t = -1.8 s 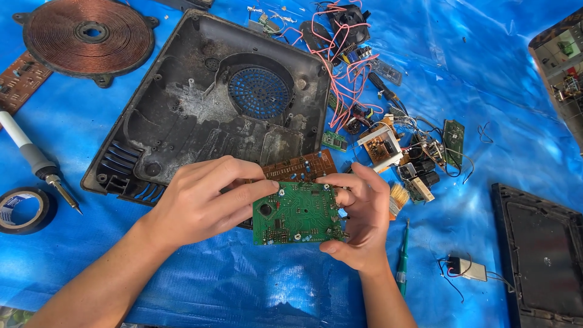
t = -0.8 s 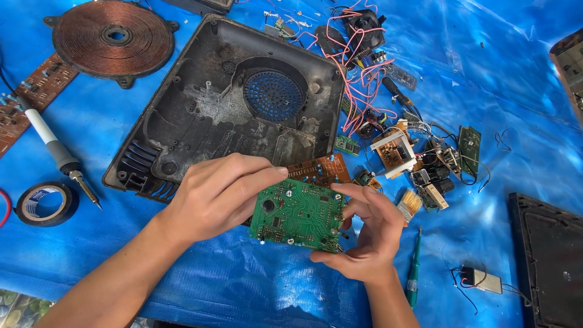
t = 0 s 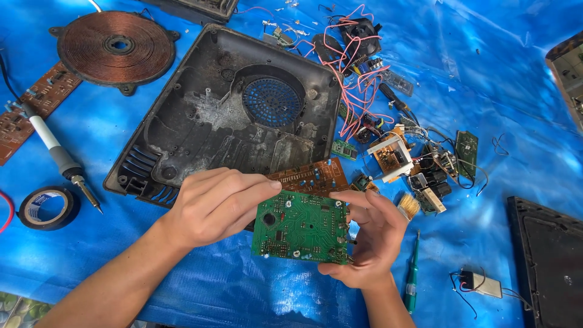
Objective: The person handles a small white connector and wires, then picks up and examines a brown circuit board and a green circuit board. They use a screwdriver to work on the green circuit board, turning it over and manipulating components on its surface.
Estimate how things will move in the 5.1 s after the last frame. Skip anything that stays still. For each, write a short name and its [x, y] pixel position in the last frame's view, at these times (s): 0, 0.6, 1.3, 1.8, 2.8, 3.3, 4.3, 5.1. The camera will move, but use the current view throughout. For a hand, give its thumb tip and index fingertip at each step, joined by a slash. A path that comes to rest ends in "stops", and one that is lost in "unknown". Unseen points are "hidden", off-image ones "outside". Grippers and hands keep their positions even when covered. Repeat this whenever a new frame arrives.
green circuit board: [301, 227] [320, 232] [319, 178] [317, 176] [285, 221] [321, 197] [309, 206] [317, 201]
left hand: [260, 199]/[273, 184] [263, 217]/[279, 208] [289, 202]/[285, 176] [286, 194]/[283, 179] [257, 190]/[283, 193] [266, 181]/[286, 182] [289, 207]/[288, 203] [302, 244]/[299, 170]
right hand: [324, 271]/[371, 197] [362, 255]/[369, 185] [346, 212]/[359, 187] [342, 209]/[354, 185] [292, 266]/[311, 191] [300, 220]/[344, 180] [333, 218]/[334, 195] [344, 199]/[345, 190]

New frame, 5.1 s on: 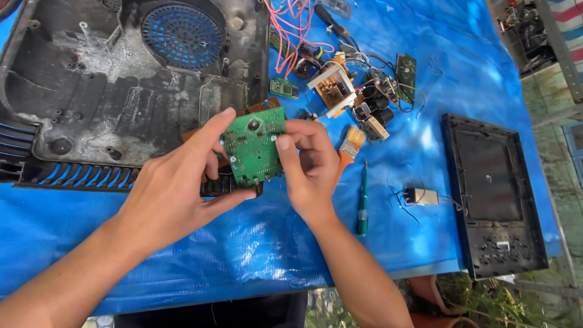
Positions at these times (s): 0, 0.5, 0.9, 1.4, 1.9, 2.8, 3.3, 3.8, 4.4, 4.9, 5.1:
green circuit board: [255, 148] [256, 158] [302, 258] [288, 243] [279, 245] [286, 238] [285, 237] [278, 238] stops
green tester screwdriver: [363, 198] [363, 198] [363, 198] [363, 210] [368, 204] [351, 187] [346, 191] [352, 231] stops
left hand: [249, 197]/[227, 115] [254, 192]/[230, 117] [265, 284]/[306, 217] [269, 281]/[294, 209] [269, 301]/[298, 212] [271, 293]/[290, 230] [272, 291]/[290, 228] [261, 291]/[289, 234] [258, 285]/[291, 235] stops
right hand: [284, 139]/[284, 130] [278, 153]/[280, 141] [379, 195]/[406, 180] [363, 220]/[367, 217] [373, 213]/[380, 211] [381, 189]/[345, 199] [382, 196]/[346, 199] [342, 215]/[324, 227] stops

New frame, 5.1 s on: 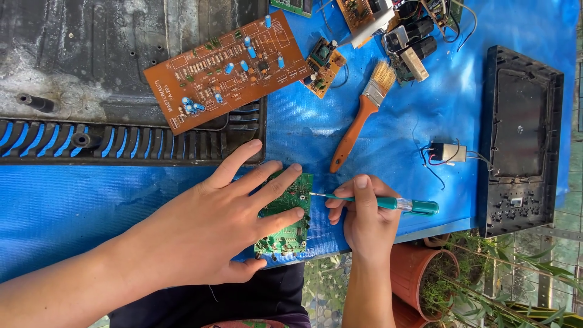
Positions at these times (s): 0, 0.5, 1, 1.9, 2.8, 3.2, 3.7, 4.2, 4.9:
right hand: [361, 180]/[338, 193] [360, 178]/[337, 192] [352, 177]/[331, 193] [355, 168]/[332, 189] [346, 170]/[324, 191] [344, 171]/[322, 192] [354, 173]/[326, 194] [346, 174]/[323, 193] [361, 177]/[330, 199]

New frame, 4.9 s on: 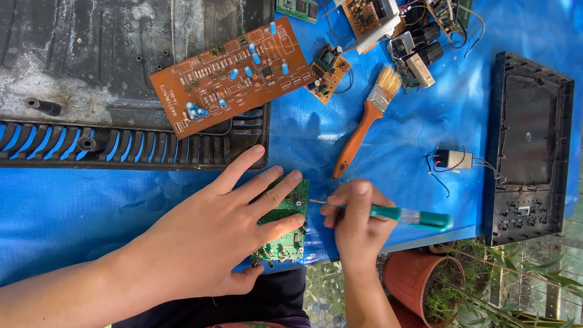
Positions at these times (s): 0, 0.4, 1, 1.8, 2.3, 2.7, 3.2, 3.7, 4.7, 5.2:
green tester screwdriver: [381, 211] [375, 203] [375, 200] stops
right hand: [363, 185]/[331, 206] [353, 179]/[326, 199] [352, 177]/[325, 198] [352, 179]/[326, 198] [352, 177]/[326, 198] [350, 175]/[325, 197] [353, 175]/[326, 199] [351, 175]/[325, 197] [351, 176]/[324, 198] [347, 177]/[322, 199]

